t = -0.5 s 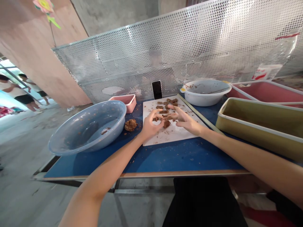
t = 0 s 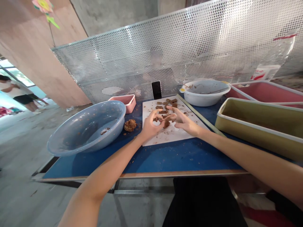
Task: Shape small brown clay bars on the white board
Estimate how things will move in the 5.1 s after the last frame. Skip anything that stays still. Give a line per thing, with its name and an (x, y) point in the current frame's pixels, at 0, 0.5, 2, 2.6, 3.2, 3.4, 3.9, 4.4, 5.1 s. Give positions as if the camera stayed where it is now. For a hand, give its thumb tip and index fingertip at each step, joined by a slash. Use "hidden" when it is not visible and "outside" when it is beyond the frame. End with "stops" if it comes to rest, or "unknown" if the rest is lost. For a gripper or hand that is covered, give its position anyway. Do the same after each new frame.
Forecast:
left hand: (165, 121)/(162, 111) (165, 122)/(163, 111) (168, 124)/(167, 114) (168, 124)/(166, 115) (169, 123)/(167, 115) (170, 123)/(168, 116) (170, 123)/(167, 114) (168, 122)/(167, 111) (158, 116)/(162, 120)
right hand: (174, 127)/(166, 107) (173, 129)/(166, 108) (172, 132)/(163, 110) (172, 132)/(163, 110) (172, 131)/(164, 110) (171, 131)/(163, 110) (172, 129)/(162, 110) (172, 127)/(164, 109) (177, 119)/(173, 104)

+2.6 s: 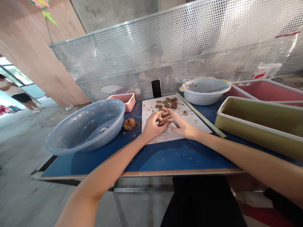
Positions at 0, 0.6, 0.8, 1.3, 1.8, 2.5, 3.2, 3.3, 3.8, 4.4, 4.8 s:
left hand: (168, 123)/(166, 113) (169, 122)/(167, 114) (169, 122)/(167, 115) (169, 122)/(167, 113) (168, 121)/(166, 110) (158, 115)/(161, 119) (158, 115)/(163, 115) (158, 115)/(163, 114) (159, 114)/(160, 114) (157, 111)/(158, 109) (159, 114)/(157, 105)
right hand: (171, 131)/(163, 109) (172, 130)/(163, 108) (171, 130)/(163, 109) (171, 128)/(162, 109) (172, 126)/(163, 108) (176, 118)/(173, 102) (176, 117)/(174, 103) (176, 117)/(174, 103) (174, 118)/(171, 106) (168, 122)/(162, 112) (168, 119)/(165, 110)

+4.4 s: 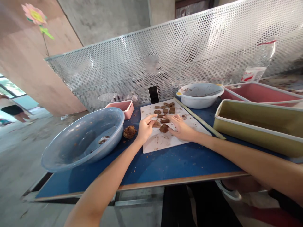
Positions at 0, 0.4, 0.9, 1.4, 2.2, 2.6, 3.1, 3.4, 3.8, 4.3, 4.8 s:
small brown clay bar: (164, 121) (162, 120) (165, 122) (166, 123) (168, 125) (170, 126) (169, 131) (171, 131) (175, 135) (171, 133) (171, 124)
left hand: (157, 118)/(157, 115) (159, 120)/(157, 112) (161, 123)/(165, 116) (159, 120)/(167, 117) (157, 119)/(168, 118) (157, 118)/(170, 118) (162, 121)/(175, 124) (161, 120)/(176, 123) (161, 122)/(177, 125) (161, 123)/(175, 122) (155, 119)/(170, 117)
right hand: (168, 128)/(162, 118) (168, 125)/(164, 116) (169, 124)/(165, 122) (169, 125)/(165, 123) (167, 126)/(164, 125) (166, 130)/(165, 128) (161, 138)/(169, 140) (166, 136)/(165, 139) (171, 138)/(166, 141) (163, 138)/(166, 138) (172, 127)/(162, 121)

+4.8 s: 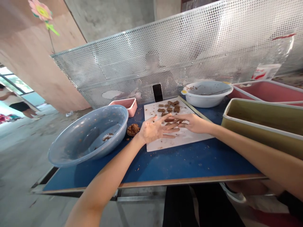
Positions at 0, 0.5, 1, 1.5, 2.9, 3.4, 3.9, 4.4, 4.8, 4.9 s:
small brown clay bar: (176, 123) (178, 126) hidden hidden hidden (172, 129) (169, 124) (167, 120) (169, 119) (170, 119)
right hand: (177, 125)/(167, 120) (173, 130)/(168, 112) (167, 141)/(161, 118) (162, 154)/(151, 135) (165, 147)/(156, 127) (169, 142)/(166, 113) (167, 141)/(160, 116) (196, 97)/(180, 98) (172, 126)/(169, 122) (172, 128)/(169, 124)

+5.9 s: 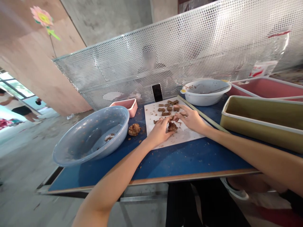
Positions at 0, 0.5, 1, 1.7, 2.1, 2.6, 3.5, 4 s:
left hand: (175, 133)/(174, 118) (176, 132)/(173, 117) (173, 129)/(177, 120) (170, 128)/(174, 119) (167, 128)/(175, 119) (169, 127)/(177, 115) (168, 120)/(164, 129) (163, 117)/(166, 123)
right hand: (175, 114)/(173, 107) (178, 118)/(175, 105) (181, 119)/(176, 106) (183, 118)/(176, 108) (182, 119)/(176, 107) (180, 123)/(173, 104) (174, 136)/(172, 128) (171, 129)/(170, 127)

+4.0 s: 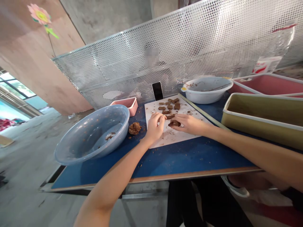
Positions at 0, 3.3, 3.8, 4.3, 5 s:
dark brown clay lump: (175, 124) (164, 137) (168, 135) (163, 130) (172, 116)
left hand: (164, 115)/(166, 121) (162, 119)/(168, 126) (167, 115)/(167, 127) (167, 113)/(164, 123) (192, 110)/(192, 96)
right hand: (171, 127)/(170, 125) (168, 138)/(164, 140) (173, 138)/(162, 138) (178, 113)/(167, 111) (188, 100)/(173, 106)

